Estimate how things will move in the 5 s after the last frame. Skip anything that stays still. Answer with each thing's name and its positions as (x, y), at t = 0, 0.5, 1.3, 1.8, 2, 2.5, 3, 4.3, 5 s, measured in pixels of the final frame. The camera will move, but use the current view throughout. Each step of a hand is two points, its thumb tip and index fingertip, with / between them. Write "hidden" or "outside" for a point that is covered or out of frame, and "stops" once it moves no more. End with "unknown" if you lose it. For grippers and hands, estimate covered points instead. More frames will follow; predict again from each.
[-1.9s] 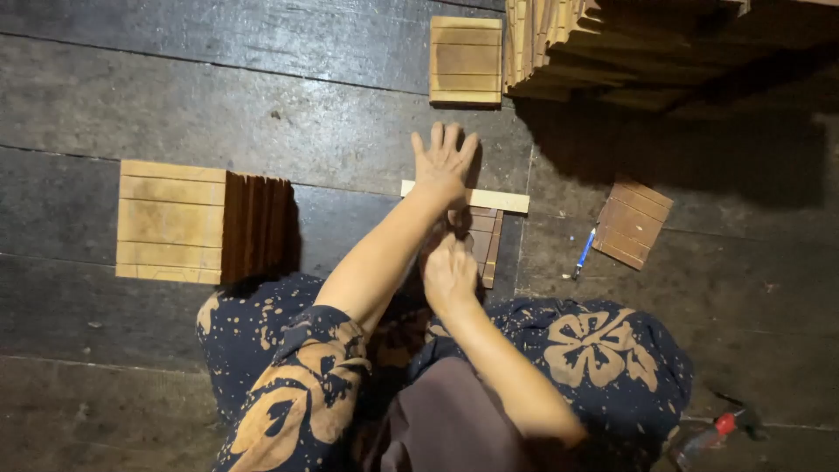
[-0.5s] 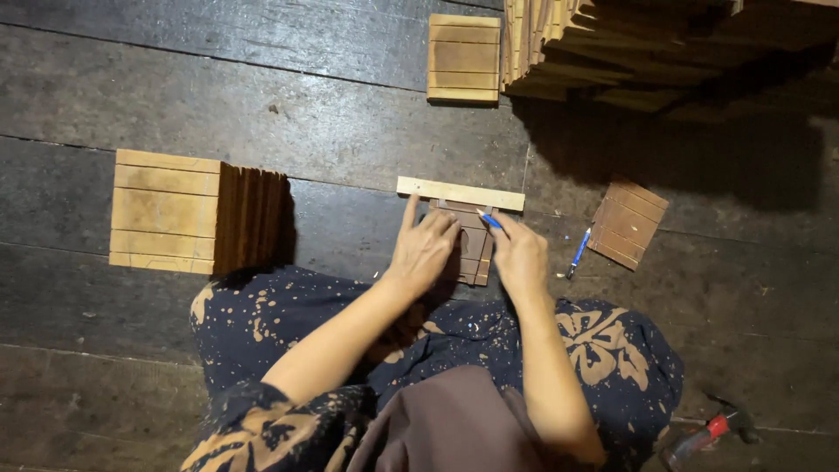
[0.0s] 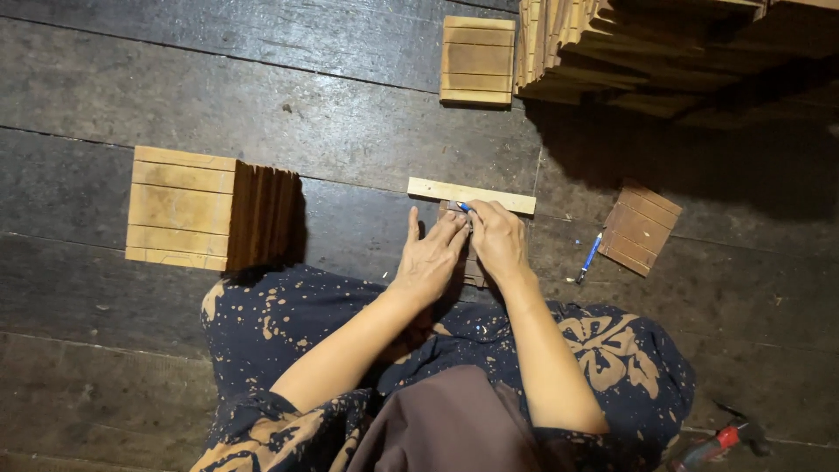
short blue pencil: (464, 207) (467, 208) (497, 235) (478, 244) (475, 242) (477, 242) (471, 254) hidden hidden
left hand: (447, 257)/(466, 227) (450, 254)/(468, 230) (458, 264)/(460, 234) (456, 266)/(464, 214) (452, 263)/(464, 216) (457, 266)/(462, 218) (456, 261)/(464, 217) (455, 263)/(464, 216) (454, 261)/(463, 209)
right hand: (472, 215)/(466, 208) (486, 207)/(475, 212) (503, 247)/(500, 239) (480, 257)/(479, 247) (477, 255)/(477, 245) (488, 256)/(480, 243) (483, 267)/(474, 254) (477, 257)/(474, 244) (458, 258)/(466, 251)

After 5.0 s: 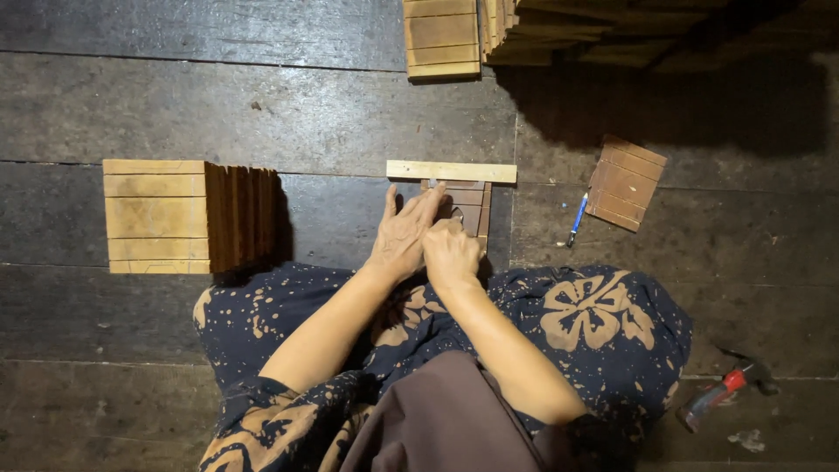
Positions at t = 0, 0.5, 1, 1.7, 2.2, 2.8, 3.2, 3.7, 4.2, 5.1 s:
short blue pencil: hidden hidden hidden hidden hidden hidden (455, 226) (457, 247) (459, 269) (448, 261)
left hand: (439, 237)/(441, 183) (441, 229)/(439, 183) (438, 229)/(439, 182) (440, 230)/(439, 182) (439, 235)/(438, 181) (445, 239)/(431, 178) (445, 238)/(434, 178) (446, 238)/(439, 186) (438, 246)/(448, 210) (440, 247)/(446, 212)
right hand: (444, 233)/(452, 226) (438, 234)/(442, 236) (439, 234)/(439, 240) (441, 240)/(441, 244) (440, 234)/(437, 245) (455, 218)/(454, 211) (451, 219)/(462, 225) (465, 236)/(464, 223) (458, 276)/(459, 267) (450, 271)/(451, 267)

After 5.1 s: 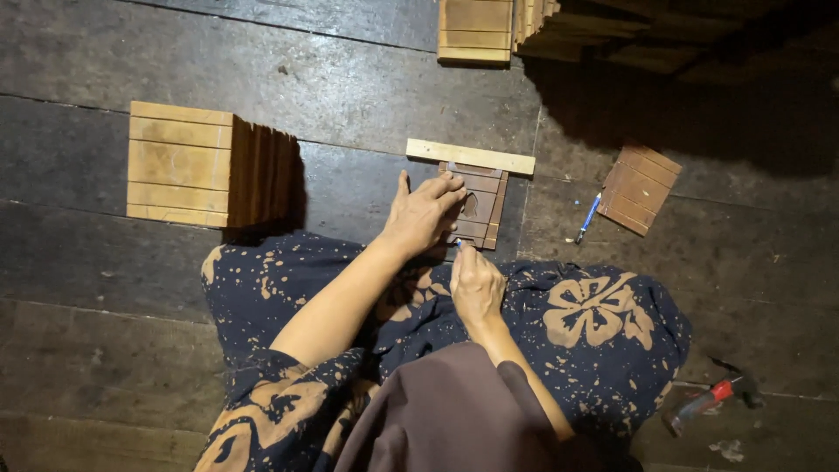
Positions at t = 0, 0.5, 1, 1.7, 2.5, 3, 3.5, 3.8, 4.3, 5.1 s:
short blue pencil: (460, 244) (477, 234) (494, 224) hidden hidden hidden hidden (581, 204) hidden hidden
dark brown template with arched cutout: (469, 206) (471, 205) (474, 211) (532, 224) (528, 222) (531, 214) (534, 212) (532, 217) (540, 225) (481, 215)
grooved brown wooden panel: (469, 206) (469, 206) (470, 202) (458, 208) (181, 152) (181, 160) stops
grooved yellowish wooden panel: (476, 22) (476, 22) (476, 22) (476, 22) (476, 22) (476, 22) (482, 15) (477, 80) (478, 211) (474, 198)
left hand: (453, 230)/(463, 196) (453, 229)/(466, 194) (442, 206)/(447, 182) (469, 247)/(453, 176) (227, 205)/(87, 117) (418, 85)/(389, 24) (486, 70)/outside (476, 140)/(488, 33) (466, 257)/(499, 185) (452, 242)/(455, 213)
right hand: (461, 254)/(462, 251) (483, 273)/(487, 273) (476, 238)/(481, 220) (542, 232)/(542, 220) (520, 235)/(519, 221) (517, 228)/(528, 204) (524, 222)/(543, 197) (520, 236)/(578, 195) (515, 240)/(573, 209) (468, 235)/(521, 202)

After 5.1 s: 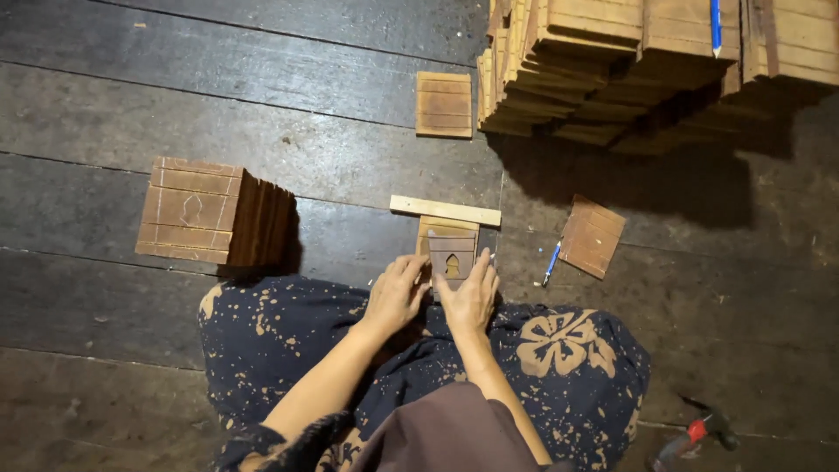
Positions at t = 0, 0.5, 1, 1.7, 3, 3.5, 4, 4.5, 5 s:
short blue pencil: hidden hidden hidden (480, 245) (482, 245) (476, 230) (476, 230) (476, 230) (459, 309)
left hand: (427, 288)/(429, 261) (436, 301)/(436, 263) (434, 287)/(432, 253) (444, 284)/(440, 247) (440, 284)/(436, 242) (440, 283)/(436, 242) (440, 283)/(435, 243) (441, 282)/(435, 241) (447, 278)/(436, 240)
right hand: (441, 280)/(487, 250) (460, 300)/(475, 267) (456, 287)/(471, 258) (482, 249)/(483, 241) (484, 252)/(484, 244) (480, 234)/(479, 227) (465, 304)/(460, 301) (482, 234)/(479, 228) (458, 315)/(455, 300)

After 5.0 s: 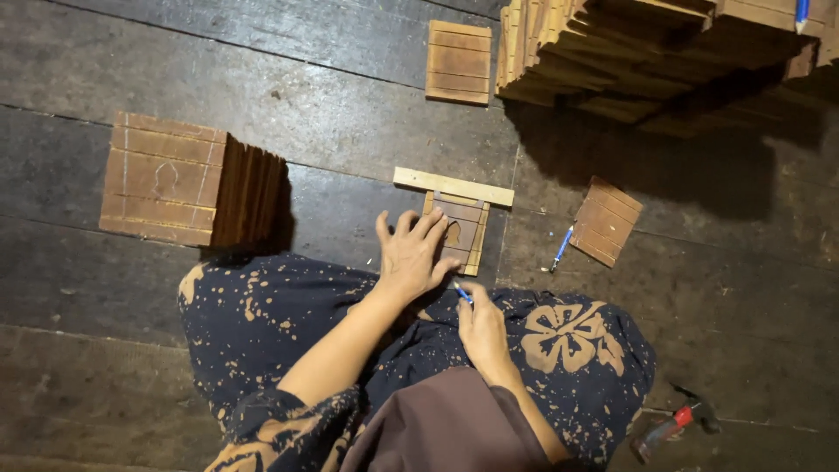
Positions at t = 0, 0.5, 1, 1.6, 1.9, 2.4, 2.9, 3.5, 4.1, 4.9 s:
short blue pencil: (464, 295) hidden hidden hidden hidden hidden (456, 282) (434, 282) (448, 272) (477, 223)
left hand: (454, 263)/(444, 222) (450, 183)/(449, 169) (447, 212)/(450, 127) (445, 198)/(454, 128) (444, 203)/(451, 128) (442, 185)/(454, 128) (444, 231)/(444, 215) (439, 251)/(443, 211) (439, 253)/(444, 213) (434, 251)/(439, 219)
right hand: (463, 301)/(460, 285) (423, 258)/(426, 256) (429, 237)/(431, 240) (430, 289)/(426, 286) (426, 229)/(426, 220) (432, 301)/(433, 301) (452, 288)/(456, 286) (436, 289)/(436, 290) (447, 278)/(451, 281) (470, 217)/(474, 213)

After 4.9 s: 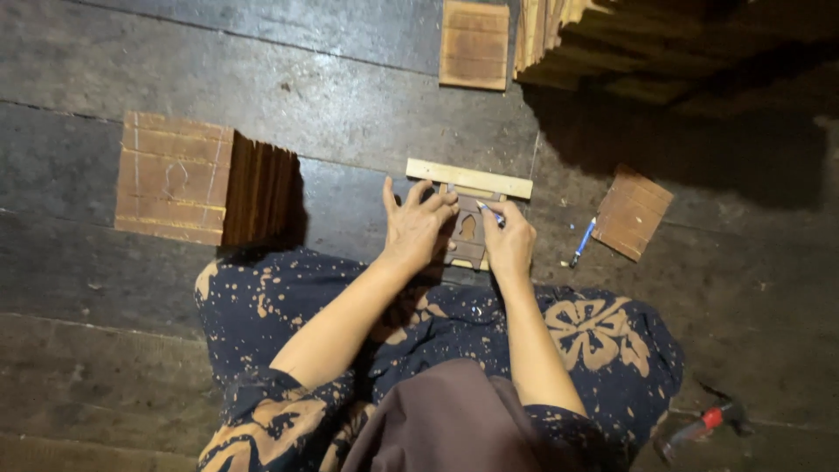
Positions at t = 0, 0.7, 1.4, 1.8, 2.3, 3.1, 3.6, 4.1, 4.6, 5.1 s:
short blue pencil: (493, 215) (460, 191) (479, 216) (490, 232) (474, 222) (470, 234) (469, 234) (476, 242) hidden hidden
right hand: (486, 209)/(490, 205) (466, 191)/(462, 191) (477, 198)/(476, 200) (482, 240)/(482, 232) (476, 230)/(475, 223) (474, 238)/(471, 235) (475, 239)/(470, 240) (473, 254)/(478, 254) (470, 226)/(473, 224) (471, 239)/(469, 227)

